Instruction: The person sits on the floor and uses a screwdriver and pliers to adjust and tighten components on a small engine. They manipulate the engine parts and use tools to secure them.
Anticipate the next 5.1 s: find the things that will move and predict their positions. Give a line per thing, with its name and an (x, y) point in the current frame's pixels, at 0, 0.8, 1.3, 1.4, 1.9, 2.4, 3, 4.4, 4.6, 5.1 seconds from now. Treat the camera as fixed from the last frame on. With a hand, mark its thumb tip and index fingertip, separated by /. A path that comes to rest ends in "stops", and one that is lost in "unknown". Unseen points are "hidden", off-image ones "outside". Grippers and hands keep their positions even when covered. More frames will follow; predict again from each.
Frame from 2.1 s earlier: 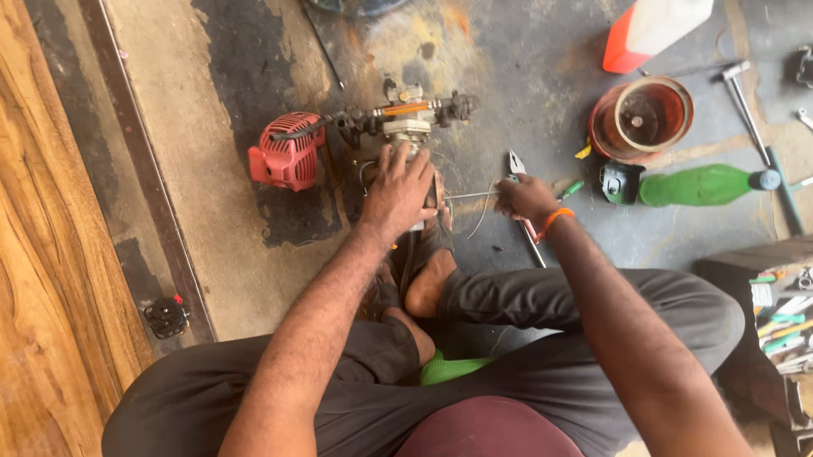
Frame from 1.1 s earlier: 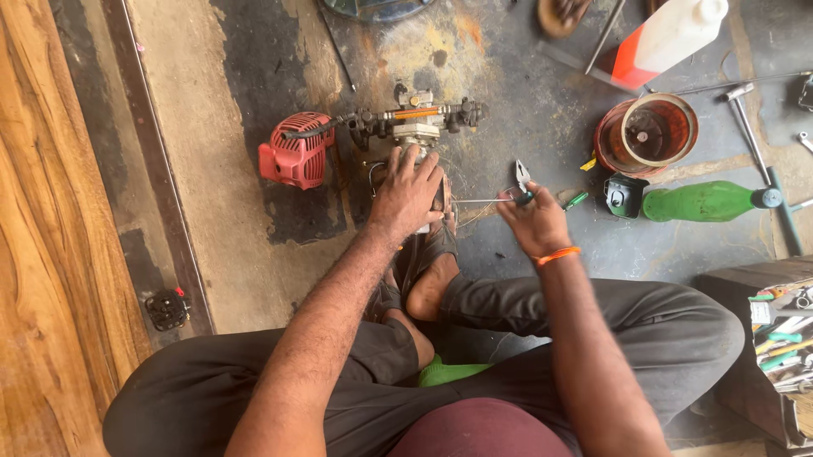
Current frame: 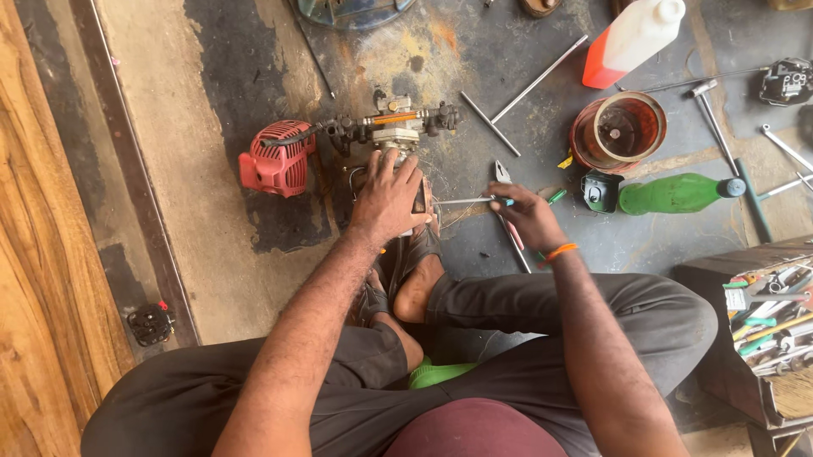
T-handle screwdriver with teal grip: (478, 201) (481, 181) (479, 182) (479, 182) (477, 179) (478, 176) (480, 177) (489, 178) (490, 177) (484, 176)
left hand: (428, 222)/(416, 169) (433, 220)/(417, 166) (433, 220)/(416, 168) (432, 220)/(416, 168) (432, 217)/(419, 169) (444, 209)/(418, 166) (438, 178)/(439, 183) (452, 173)/(446, 174) (449, 179)/(446, 173) (437, 180)/(442, 182)
right hand: (495, 208)/(487, 196) (505, 169)/(499, 179) (503, 169)/(497, 180) (500, 168)/(493, 179) (494, 166)/(496, 165) (508, 175)/(504, 163) (497, 183)/(494, 177) (474, 168)/(467, 166) (480, 159)/(468, 171) (526, 151)/(510, 179)

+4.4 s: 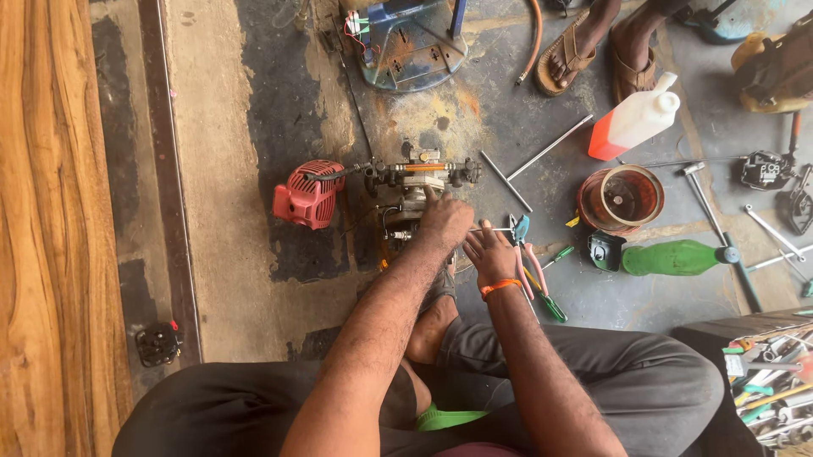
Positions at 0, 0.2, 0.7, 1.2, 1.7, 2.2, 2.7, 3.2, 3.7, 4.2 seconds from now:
left hand: (465, 222)/(459, 223) (461, 227)/(459, 222) (451, 227)/(456, 230) (448, 264)/(445, 217) (443, 265)/(441, 216) (489, 251)/(475, 241) (477, 238)/(479, 243) (475, 218)/(489, 213) stops
right hand: (488, 219)/(480, 217) (494, 212)/(479, 222) (536, 209)/(519, 233) (515, 228)/(514, 215) (514, 227)/(516, 213) (517, 231)/(515, 213) (524, 223)/(517, 210) (520, 223)/(511, 224) (528, 222)/(522, 216) (537, 225)/(528, 224)

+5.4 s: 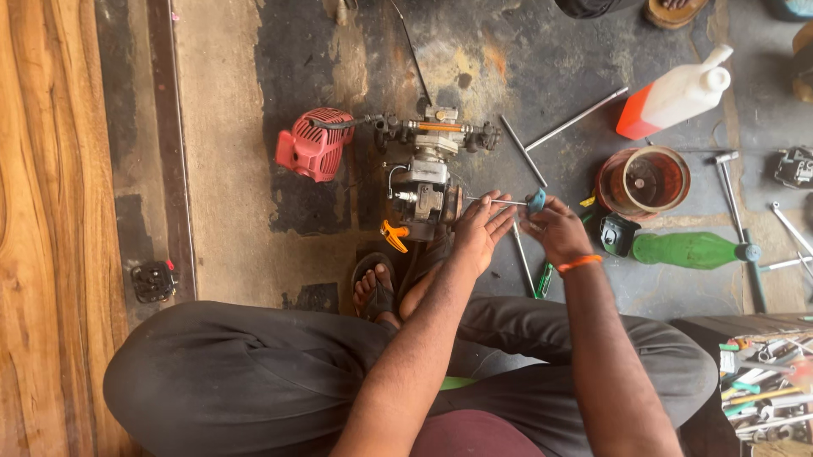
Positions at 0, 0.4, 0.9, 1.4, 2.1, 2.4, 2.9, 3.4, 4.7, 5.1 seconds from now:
T-handle screwdriver with teal grip: (511, 202) (511, 202) (510, 202) (511, 200) (511, 203) (510, 202) (505, 201) (509, 203) (497, 222) (499, 223)
left hand: (485, 199)/(497, 193) (484, 199)/(495, 193) (482, 198)/(494, 193) (480, 197)/(492, 192) (479, 196)/(492, 191) (478, 197)/(491, 189) (478, 197)/(491, 189) (482, 198)/(493, 190) (480, 215)/(490, 213) (475, 214)/(486, 213)
right hand: (538, 205)/(530, 198) (541, 202)/(534, 197) (547, 200)/(536, 204) (540, 197)/(526, 215) (551, 198)/(537, 199) (550, 196)/(537, 198) (541, 198)/(529, 196) (554, 206)/(542, 201) (529, 223)/(524, 218) (533, 230)/(528, 221)

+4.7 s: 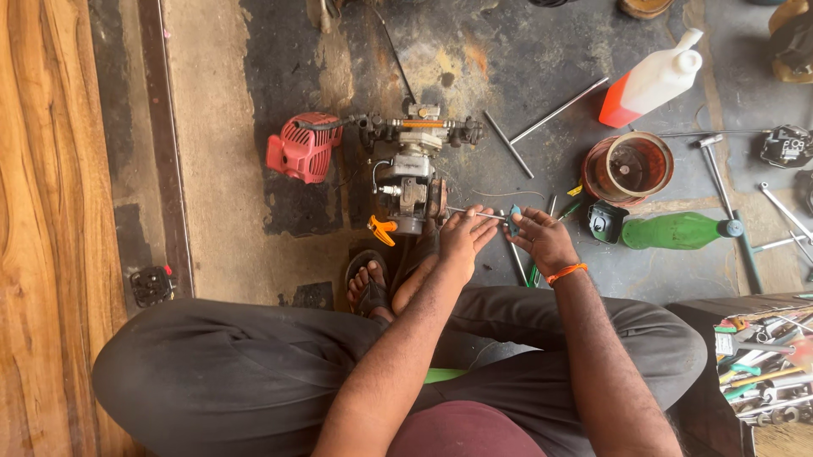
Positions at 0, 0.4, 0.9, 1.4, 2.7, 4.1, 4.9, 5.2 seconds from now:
right hand: (519, 215)/(515, 211) (523, 222)/(519, 214) (526, 216)/(523, 206) (522, 211)/(517, 201) (532, 202)/(524, 193) (528, 206)/(524, 206) (529, 205)/(517, 206) (533, 205)/(524, 207)

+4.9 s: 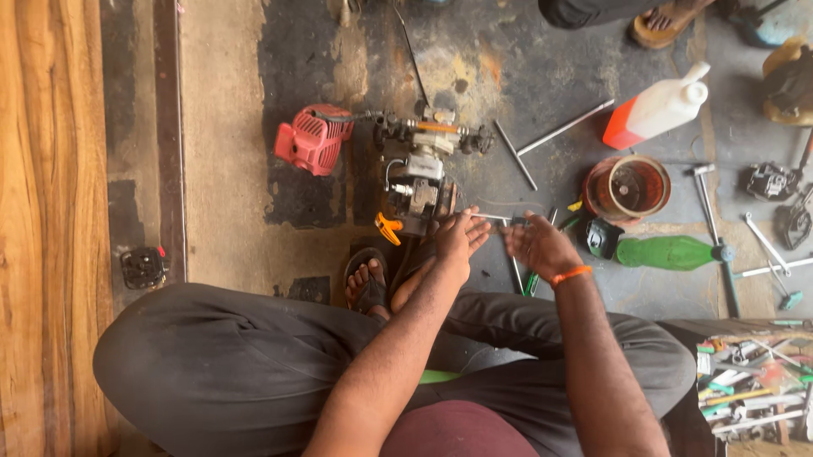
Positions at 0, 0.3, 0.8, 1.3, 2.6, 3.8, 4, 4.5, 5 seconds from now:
left hand: (466, 212)/(477, 209) (468, 213)/(478, 210) (466, 214)/(476, 209) (465, 212)/(476, 211) (467, 213)/(478, 212) (468, 220)/(468, 216) (466, 228)/(456, 217) (456, 227)/(454, 219) (458, 226)/(462, 223)
right hand: (529, 216)/(517, 216) (533, 216)/(524, 217) (525, 215)/(515, 232) (522, 221)/(513, 225) (535, 224)/(527, 222) (533, 224)/(528, 216) (531, 226)/(523, 214) stops

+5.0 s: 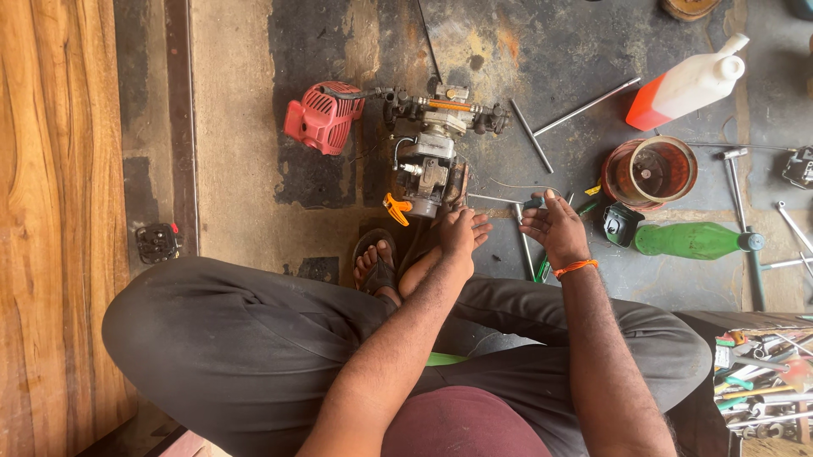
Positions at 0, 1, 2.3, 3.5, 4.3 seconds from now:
left hand: (470, 209)/(474, 207) (492, 188)/(506, 191) (489, 197)/(501, 193) (451, 182)/(457, 193) (452, 182)/(457, 198)

